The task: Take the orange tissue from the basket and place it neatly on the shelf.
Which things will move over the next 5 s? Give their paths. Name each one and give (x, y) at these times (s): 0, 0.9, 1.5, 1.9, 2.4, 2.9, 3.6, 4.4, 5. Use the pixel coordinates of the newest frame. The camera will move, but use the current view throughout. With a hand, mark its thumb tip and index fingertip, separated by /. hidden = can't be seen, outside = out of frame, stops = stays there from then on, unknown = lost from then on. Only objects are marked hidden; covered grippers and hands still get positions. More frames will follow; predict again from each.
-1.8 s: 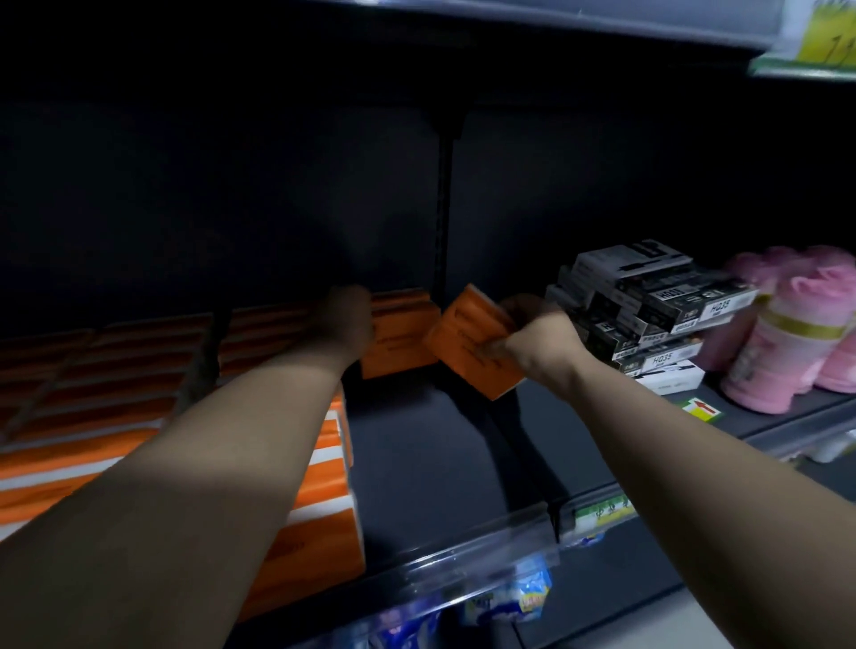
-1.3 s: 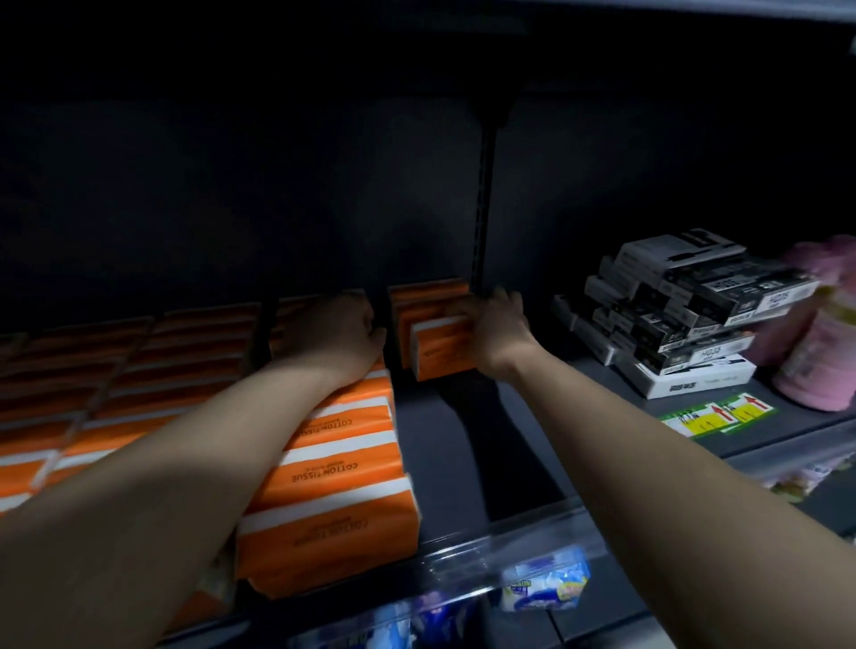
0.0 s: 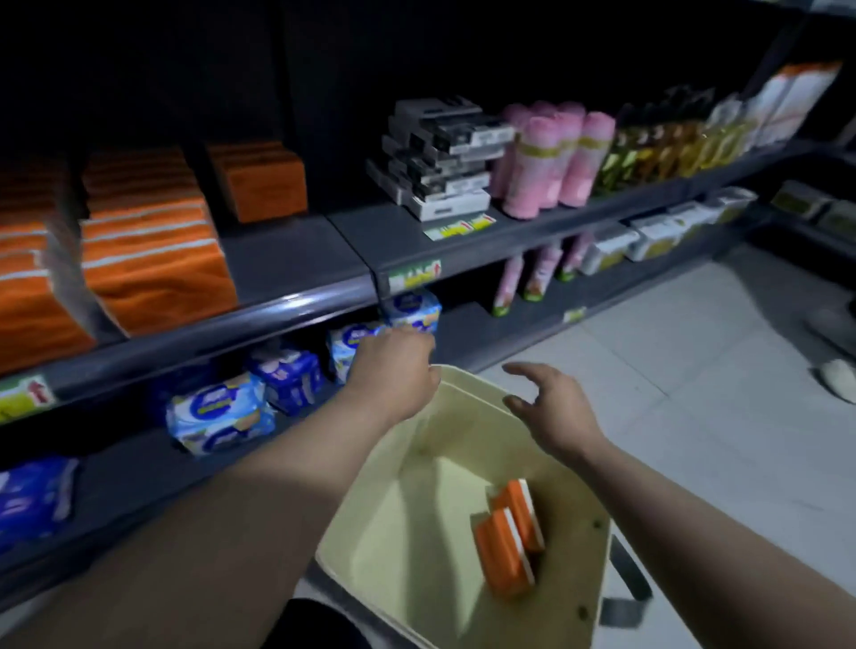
orange tissue pack: (502, 553) (490, 532) (455, 523) (433, 474) (427, 403) (308, 209) (263, 184) (256, 176) (223, 166)
orange tissue pack: (520, 513) (520, 513) (520, 513) (503, 517) (482, 438) (420, 250) (353, 185) (346, 184) (303, 200)
left hand: (439, 363)/(429, 348) (454, 464)/(455, 449) (446, 516)/(455, 490) (419, 471)/(429, 444) (414, 407)/(412, 375) (292, 223)/(280, 176) (250, 200)/(236, 157) (268, 194)/(255, 147) (260, 173)/(241, 137)
right hand: (506, 399)/(504, 367) (492, 536)/(505, 519) (470, 529)/(470, 500) (496, 514)/(519, 506) (488, 446)/(493, 426) (433, 268)/(435, 239) (370, 196)/(369, 171) (364, 197)/(361, 170) (326, 201)/(305, 178)

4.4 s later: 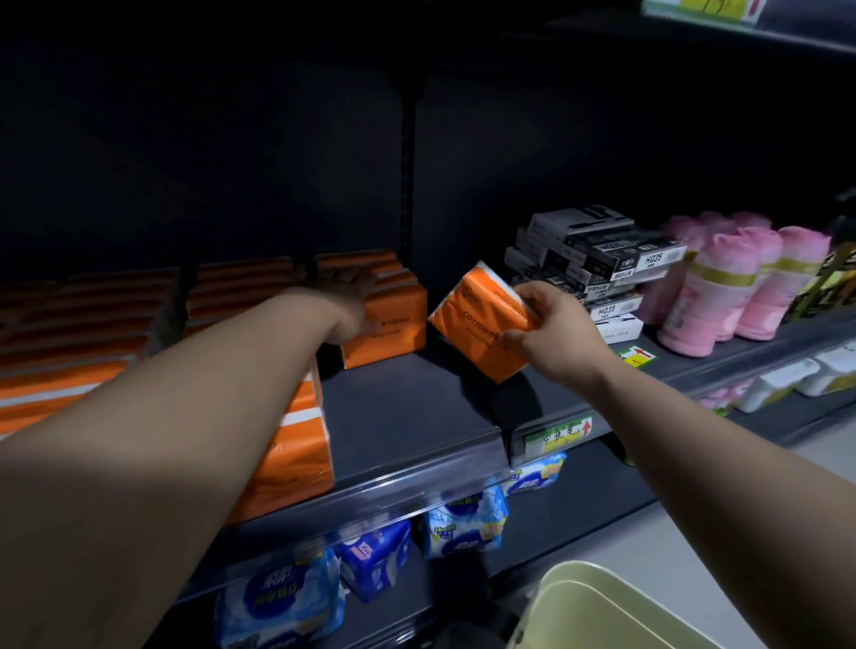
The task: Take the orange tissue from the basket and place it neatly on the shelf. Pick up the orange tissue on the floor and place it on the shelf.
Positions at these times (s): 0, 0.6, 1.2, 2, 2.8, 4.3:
orange tissue pack: (384, 324) (348, 319) (348, 319) hidden hidden hidden
orange tissue pack: (483, 321) (428, 339) (378, 345) (376, 365) stops
left hand: (379, 319)/(371, 265) (376, 298)/(359, 255) (304, 292)/(305, 265) outside outside outside
right hand: (502, 335)/(501, 302) (452, 338)/(429, 308) (404, 331)/(398, 277) outside outside outside

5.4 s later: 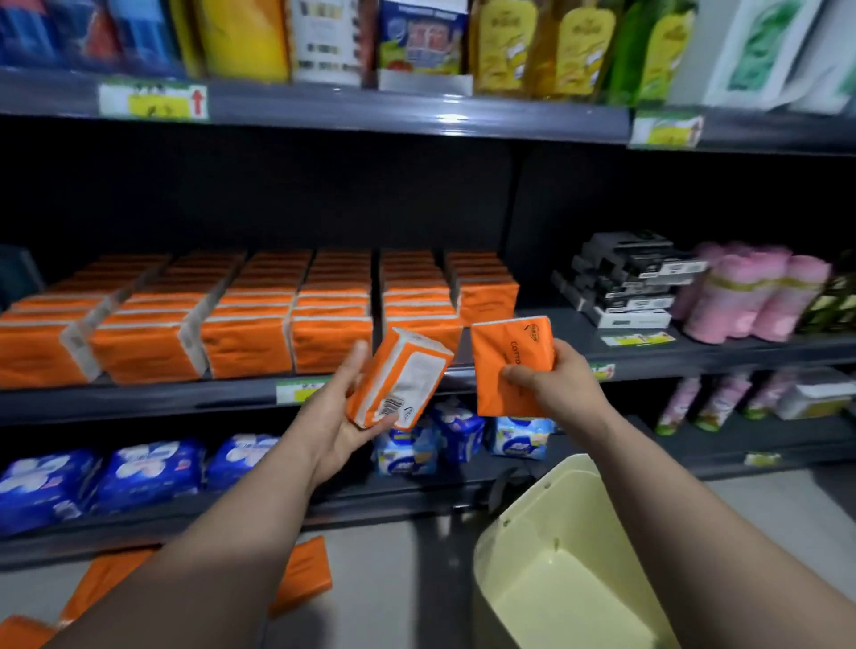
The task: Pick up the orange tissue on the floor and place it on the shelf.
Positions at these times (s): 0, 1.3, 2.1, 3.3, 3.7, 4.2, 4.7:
orange tissue pack: (400, 381) (497, 303) (488, 311) (483, 291) (483, 291) hidden hidden
orange tissue pack: (512, 365) (574, 316) (567, 311) (494, 319) stops
left hand: (372, 353)/(392, 370) (506, 298)/(497, 261) (484, 313)/(491, 290) (457, 276)/(458, 264) (453, 284)/(452, 272) (349, 356)/(346, 341) (182, 586)/(184, 562)
right hand: (504, 370)/(520, 349) (575, 319)/(594, 304) (568, 313)/(585, 300) (514, 322)/(513, 290) (497, 325)/(505, 282) (415, 383)/(410, 349) (283, 588)/(273, 552)

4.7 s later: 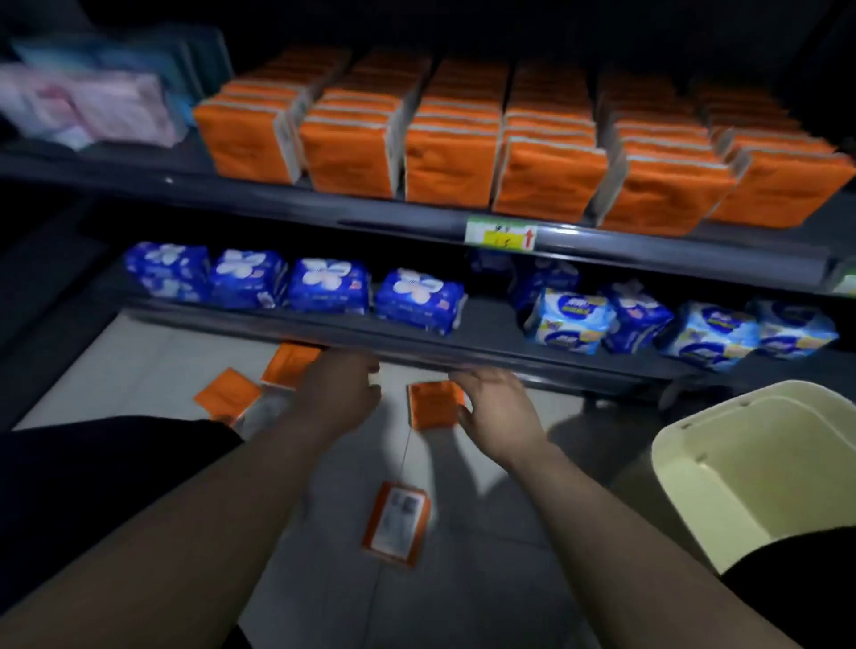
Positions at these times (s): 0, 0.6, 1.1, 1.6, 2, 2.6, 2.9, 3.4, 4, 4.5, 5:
orange tissue pack: (397, 522) (397, 522) (390, 504) (364, 421) (379, 377) (548, 248) (706, 166) (842, 92) (795, 60) (818, 64) outside
orange tissue pack: (435, 404) (435, 404) (435, 404) (433, 413) (451, 405) (705, 262) outside outside (784, 190) (782, 200) hidden
left hand: (377, 385)/(376, 366) (409, 508)/(389, 472) (380, 488)/(370, 463) (358, 415)/(354, 400) (356, 369)/(363, 368) (521, 265)/(506, 219) (674, 167)/(658, 129) (792, 88)/outside (769, 41)/(730, 10) (760, 68)/outside (852, 165)/(853, 130)
right hand: (460, 414)/(450, 381) (447, 454)/(440, 425) (438, 402)/(435, 387) (440, 414)/(438, 381) (449, 408)/(450, 376) (699, 274)/(722, 228) outside outside (829, 194)/(835, 151) (825, 198)/(852, 168) outside

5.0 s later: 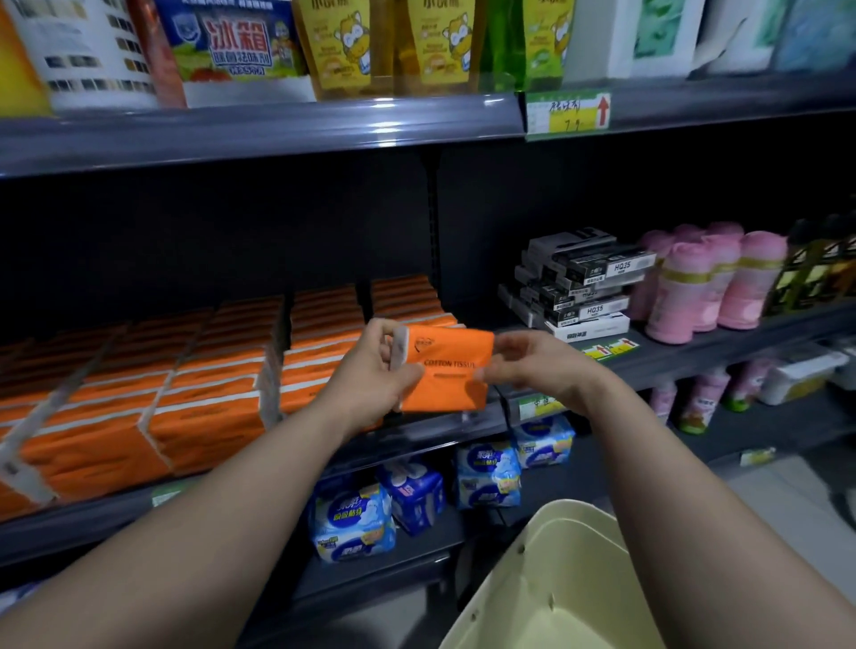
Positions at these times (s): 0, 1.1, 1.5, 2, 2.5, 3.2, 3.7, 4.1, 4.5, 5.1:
orange tissue pack: (443, 369) (436, 377) (438, 379) (431, 383) (431, 383) hidden hidden hidden hidden hidden
left hand: (422, 362)/(410, 339) (416, 384)/(393, 356) (416, 374)/(396, 362) (379, 378)/(367, 359) (1, 579)/outside outside outside outside outside outside
right hand: (472, 375)/(473, 358) (462, 343)/(468, 365) (464, 345)/(472, 365) (439, 357)/(449, 337) (123, 566)/(154, 503) outside outside outside outside outside

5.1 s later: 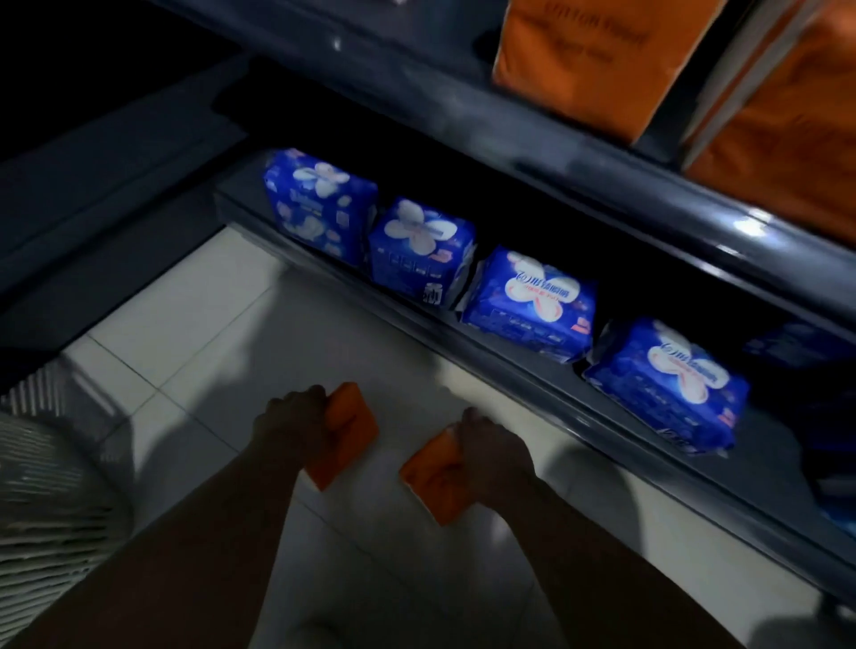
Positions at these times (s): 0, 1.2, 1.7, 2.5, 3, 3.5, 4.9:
orange tissue pack: (340, 432) (627, 6) (651, 37) (606, 35) (584, 34) (606, 11) outside
orange tissue pack: (440, 474) (827, 80) outside (795, 150) (823, 143) outside outside
left hand: (337, 434)/(318, 400) (594, 17)/outside (623, 12)/outside (570, 51)/outside (553, 62)/outside (569, 53)/outside outside
right hand: (441, 443)/(455, 447) outside outside outside outside outside outside

